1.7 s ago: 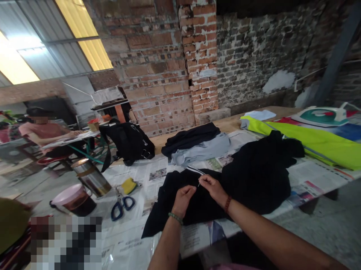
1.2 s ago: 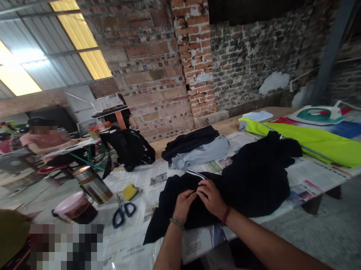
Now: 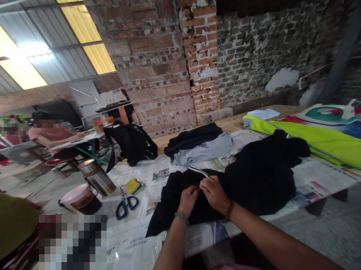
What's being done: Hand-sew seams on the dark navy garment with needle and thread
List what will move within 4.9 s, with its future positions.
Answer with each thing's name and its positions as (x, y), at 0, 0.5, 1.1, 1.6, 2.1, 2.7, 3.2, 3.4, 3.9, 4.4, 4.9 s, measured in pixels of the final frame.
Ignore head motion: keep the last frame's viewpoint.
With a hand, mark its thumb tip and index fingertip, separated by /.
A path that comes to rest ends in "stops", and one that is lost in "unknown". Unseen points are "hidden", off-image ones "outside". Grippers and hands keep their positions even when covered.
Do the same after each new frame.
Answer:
sewing needle with thread: (199, 188) (196, 165) (199, 138) (203, 132) (192, 191) (200, 191) (201, 191) (202, 189) (202, 191) (196, 183) (203, 190)
left hand: (201, 190)/(203, 189) (198, 191)/(199, 188) (198, 191)/(199, 187) (198, 191)/(199, 188) (197, 192)/(199, 189) (196, 191)/(196, 191) (197, 191)/(197, 190) (199, 192)/(200, 191) (197, 194)/(201, 192) (194, 196)/(198, 194) (193, 198)/(198, 194)
right hand: (202, 186)/(198, 188) (197, 164)/(198, 165) (200, 140)/(199, 140) (205, 133)/(203, 133) (195, 187)/(192, 190) (203, 194)/(200, 198) (204, 193)/(202, 196) (205, 192)/(203, 196) (208, 194)/(204, 191) (201, 182)/(194, 174) (204, 189)/(204, 191)

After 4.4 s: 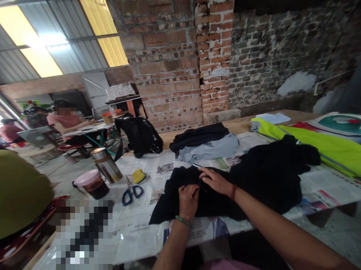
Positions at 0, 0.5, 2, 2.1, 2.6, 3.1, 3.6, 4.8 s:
sewing needle with thread: (200, 178) (206, 186) (205, 184) (205, 183) (204, 170) (208, 140) (220, 121) (199, 182)
left hand: (197, 191)/(201, 190) (196, 192)/(201, 189) (204, 191)/(206, 191) (204, 191)/(205, 192) (203, 192)/(203, 192) (199, 191)/(200, 190) stops
right hand: (204, 178)/(198, 170) (208, 185)/(207, 187) (204, 180)/(207, 181) (204, 179)/(206, 180) (205, 164)/(207, 166) (208, 139)/(210, 139) (218, 122)/(220, 122) (204, 180)/(199, 184)

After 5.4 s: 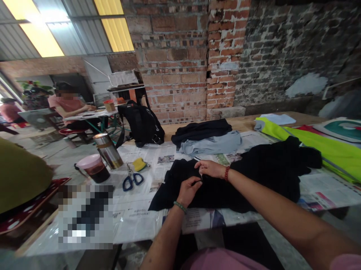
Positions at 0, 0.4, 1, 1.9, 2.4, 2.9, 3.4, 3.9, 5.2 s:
dark navy garment with white-striped trim: (236, 177) (236, 177) (238, 177) (237, 177) (238, 176) (236, 178) (235, 179) (235, 178) (245, 173)
sewing needle with thread: (201, 175) (199, 162) (198, 179) (199, 179) (198, 177) (199, 156) (204, 130) (210, 116) (219, 166)
right hand: (200, 173)/(195, 170) (205, 165)/(198, 163) (200, 180)/(198, 180) (202, 179)/(200, 179) (201, 176)/(199, 179) (200, 155)/(200, 154) (203, 131)/(203, 131) (210, 116)/(209, 116) (222, 164)/(219, 166)

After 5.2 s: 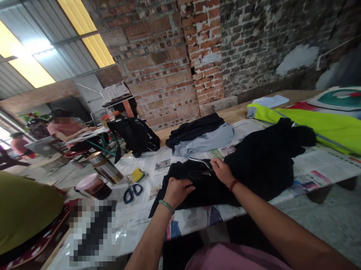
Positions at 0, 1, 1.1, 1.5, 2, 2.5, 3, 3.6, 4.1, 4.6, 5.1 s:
dark navy garment with white-striped trim: (235, 168) (228, 173) stops
sewing needle with thread: (210, 165) (260, 179) (263, 194) (199, 190) (200, 190) (199, 189) (198, 188) (196, 186) (194, 180) (195, 180) (196, 174)
right hand: (212, 163)/(210, 165) (294, 168)/(292, 168) (280, 177)/(281, 182) (202, 193)/(203, 200) (204, 192)/(202, 197) (203, 190)/(201, 196) (201, 189)/(201, 195) (200, 187)/(197, 186) (197, 175)/(198, 180) (195, 183)/(195, 184) (196, 175)/(196, 176)

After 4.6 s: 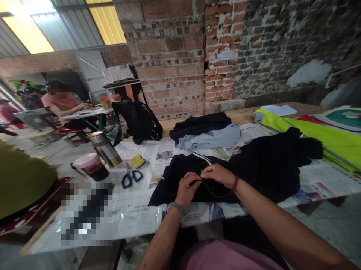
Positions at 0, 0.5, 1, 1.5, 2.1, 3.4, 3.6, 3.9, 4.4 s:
sewing needle with thread: (201, 173) (203, 168) (203, 154) (202, 129) (207, 111) (215, 167) (213, 167) (209, 168) (205, 177)
right hand: (201, 176)/(200, 177) (202, 168)/(203, 170) (202, 154)/(203, 156) (202, 131)/(203, 131) (209, 112)/(208, 112) (217, 168)/(214, 168) (216, 169)/(211, 167) (215, 169)/(209, 168) (210, 176)/(205, 177)

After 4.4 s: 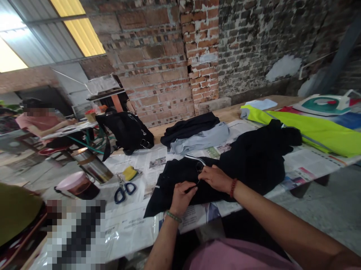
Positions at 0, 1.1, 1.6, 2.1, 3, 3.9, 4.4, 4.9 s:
sewing needle with thread: (199, 180) (198, 180) (200, 180) (199, 181) (196, 181) (198, 183) (195, 183) (197, 144)
right hand: (203, 179)/(199, 180) (196, 175)/(197, 177) (198, 173)/(199, 177) (197, 177)/(199, 181) (204, 187)/(198, 180) (201, 184)/(199, 187) (198, 182)/(197, 186) (196, 147)/(196, 146)

